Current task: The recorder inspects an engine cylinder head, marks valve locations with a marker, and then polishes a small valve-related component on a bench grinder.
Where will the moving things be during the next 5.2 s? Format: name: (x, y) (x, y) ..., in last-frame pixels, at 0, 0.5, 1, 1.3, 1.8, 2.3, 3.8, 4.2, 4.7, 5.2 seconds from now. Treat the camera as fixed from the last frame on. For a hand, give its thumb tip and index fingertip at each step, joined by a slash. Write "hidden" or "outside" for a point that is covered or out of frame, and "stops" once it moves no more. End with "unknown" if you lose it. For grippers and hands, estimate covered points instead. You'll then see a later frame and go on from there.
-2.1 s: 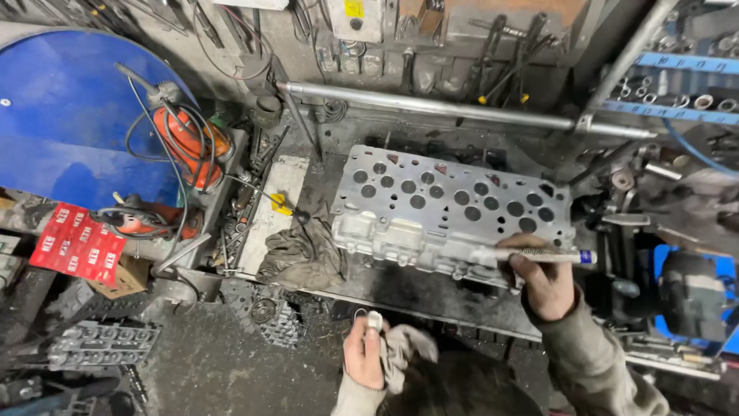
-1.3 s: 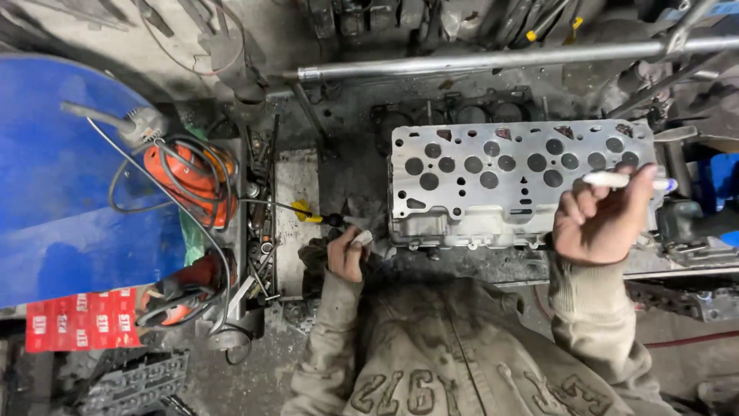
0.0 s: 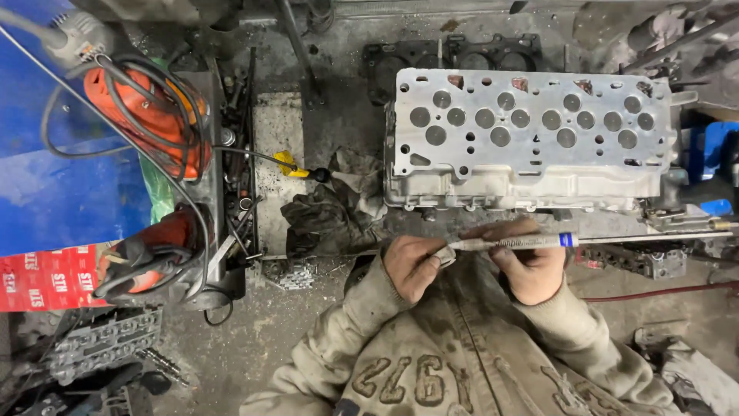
white paint marker with blue end: (514, 243) (602, 294) outside outside outside (692, 229) (478, 253) (501, 220) (615, 95) (482, 106)
small white marker cap: (443, 257) (533, 292) (728, 306) outside outside (672, 248) (433, 254) (457, 228) (485, 281) (426, 151)
tiny white marker nib: (451, 246) hidden hidden hidden hidden hidden hidden hidden hidden (438, 98)
left hand: (441, 264)/(448, 253) (531, 282)/(504, 293) (729, 289)/(708, 305) outside outside outside (448, 262)/(444, 248) (469, 235)/(455, 222) (496, 282)/(485, 282) (439, 151)/(421, 148)
right hand: (497, 244)/(497, 240) (575, 303)/(570, 283) (718, 303)/(732, 298) outside outside (685, 234)/(665, 221) (535, 257)/(508, 215) (473, 220)/(467, 219) (578, 102)/(574, 128) (453, 112)/(450, 94)

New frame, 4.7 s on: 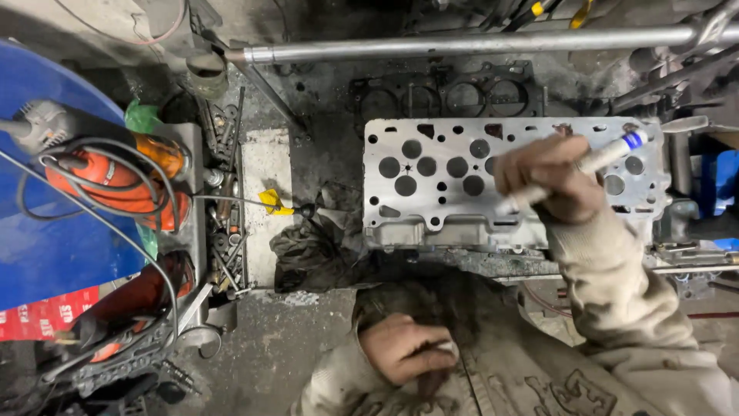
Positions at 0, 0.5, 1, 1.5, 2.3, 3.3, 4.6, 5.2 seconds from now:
white paint marker with blue end: (572, 171) (453, 158) (438, 153) (448, 164) (439, 151) (457, 169) (418, 225) (426, 229)
small white marker cap: (446, 348) (394, 205) (391, 199) (390, 201) (389, 201) (388, 206) hidden hidden
tiny white marker nib: hidden (407, 149) (397, 154) (405, 159) (397, 159) (409, 197) hidden hidden
left hand: (454, 353)/(448, 346) (405, 207)/(391, 200) (401, 200)/(390, 192) (400, 202)/(387, 194) (400, 202)/(389, 194) (403, 211)/(395, 189) (359, 234)/(356, 227) (359, 237)/(370, 247)
right hand: (533, 176)/(533, 199) (422, 164)/(420, 144) (406, 164)/(408, 150) (415, 168)/(418, 155) (406, 164)/(407, 153) (439, 181)/(436, 174) (405, 242)/(405, 225) (408, 236)/(410, 226)

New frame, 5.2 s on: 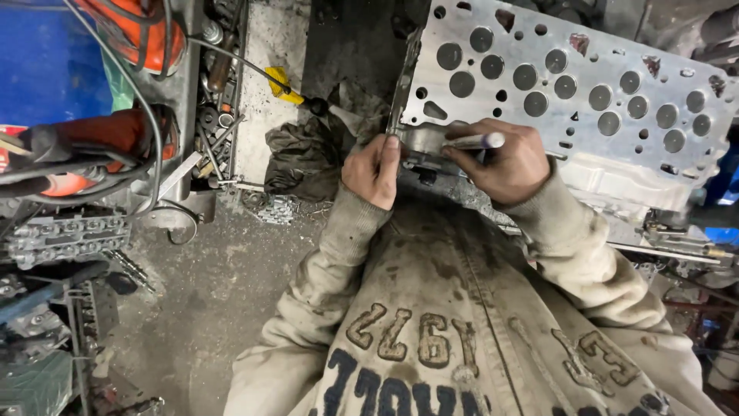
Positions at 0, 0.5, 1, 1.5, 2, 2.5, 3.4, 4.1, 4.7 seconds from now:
white paint marker with blue end: (473, 142) (527, 146) (589, 151) (661, 156) (482, 141) (467, 141) (474, 133) (467, 137) (455, 114)
left hand: (389, 139)/(393, 157) (376, 152)/(386, 158) (373, 159)/(380, 164) (402, 163)/(412, 143) (403, 170)/(416, 146) (402, 171)/(416, 146) (407, 168)/(417, 144) (403, 173)/(415, 155) (399, 180)/(412, 163)

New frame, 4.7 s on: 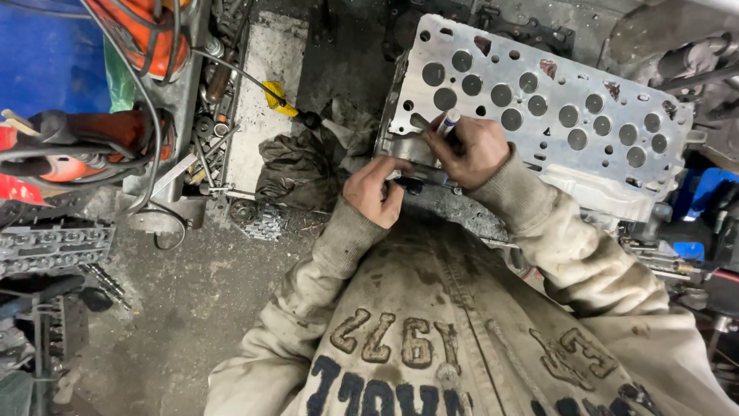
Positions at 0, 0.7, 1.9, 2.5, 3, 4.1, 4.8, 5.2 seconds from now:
white paint marker with blue end: (446, 125) (514, 131) (506, 174) (518, 170) (529, 179) (530, 170) (524, 182) (509, 176)
small white marker cap: (393, 174) (389, 170) (413, 204) (416, 206) (419, 207) (410, 201) (409, 196) (417, 200)
tiny white marker nib: hidden (455, 159) (450, 209) (460, 214) (458, 204) (456, 192) stops
left hand: (393, 184)/(405, 168) (389, 180)/(403, 158) (444, 208)/(439, 197) (452, 216)/(449, 203) (452, 215)/(446, 197) (442, 199)/(435, 187) (441, 195)/(436, 186) (451, 201)/(448, 190)
right hand: (430, 141)/(441, 138) (508, 125)/(492, 135) (521, 160)/(493, 181) (531, 158)/(501, 179) (544, 177)/(520, 181) (567, 153)/(535, 167) (469, 201)/(506, 192) (468, 198)/(501, 188)

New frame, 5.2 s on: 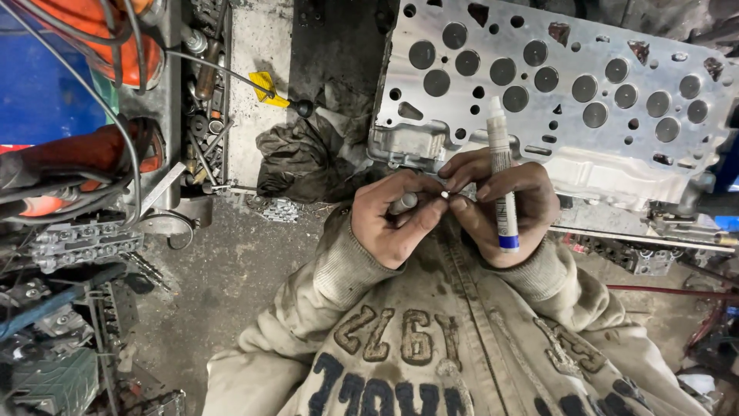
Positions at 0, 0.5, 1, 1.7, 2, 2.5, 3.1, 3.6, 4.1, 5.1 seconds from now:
white paint marker with blue end: (502, 176) (500, 180) (501, 175) (527, 197) (520, 182) (512, 181) (498, 174) (452, 142) (441, 133) (491, 138)
small white marker cap: (403, 203) (401, 200) (391, 198) (391, 201) (395, 201) (404, 201) (398, 193) (296, 185) (300, 188) (309, 194)
tiny white marker nib: (445, 195) (444, 200) (444, 193) (441, 195) (444, 200) (448, 210) (442, 208) hidden hidden (433, 164)
dark greasy olive rag: (301, 161) (301, 161) (301, 161) (301, 161) (301, 161) (301, 161) (301, 161) (301, 161) (282, 156) (304, 162)
left hand: (440, 204)/(438, 190) (448, 212)/(437, 193) (433, 197)/(425, 186) (431, 198)/(423, 184) (433, 204)/(433, 184) (448, 215)/(446, 182) (443, 214)/(437, 173) (324, 177)/(302, 162) (317, 178)/(307, 171) (322, 178)/(315, 189)
right hand: (458, 200)/(493, 190) (454, 203)/(488, 196) (469, 198)/(487, 182) (549, 205)/(516, 182) (551, 175)/(514, 175) (541, 169)/(504, 178) (524, 159)/(490, 172) (430, 146)/(432, 131) (421, 146)/(422, 132) (482, 147)/(474, 136)

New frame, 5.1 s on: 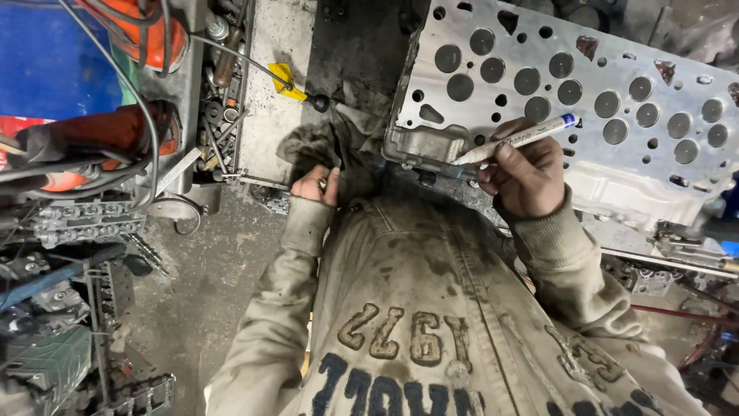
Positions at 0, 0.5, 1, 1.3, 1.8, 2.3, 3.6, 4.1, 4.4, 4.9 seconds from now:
white paint marker with blue end: (516, 140) (438, 175) (431, 179) (413, 197) (433, 159) (492, 128) (522, 172) (508, 186) (506, 183) (547, 155)
small white marker cap: (322, 185) (306, 218) (330, 218) (323, 212) (312, 204) (337, 190) (374, 222) (403, 244) (401, 241) (384, 239)
tiny white marker nib: (455, 163) (392, 213) (436, 220) (428, 253) (412, 216) hidden (470, 206) (451, 225) (447, 219) (434, 221)
dark greasy olive rag: (324, 151) (339, 200) (349, 220) (343, 213) (339, 194) (326, 165) (324, 181) stops
left hand: (337, 169)/(328, 180) (321, 197)/(326, 209) (365, 216)/(342, 177) (361, 212)/(351, 192) (338, 192)/(322, 177) (342, 195)/(337, 169) (410, 219)/(400, 201) (447, 237)/(440, 218) (443, 233)/(435, 217) (426, 231)/(411, 216)
right hand: (506, 149)/(499, 137) (426, 186)/(413, 179) (439, 159)/(411, 180) (413, 185)/(387, 199) (430, 166)/(410, 175) (469, 135)/(472, 124) (573, 141)/(536, 161) (559, 157)/(518, 172) (558, 156)/(512, 172) (612, 133)/(564, 156)

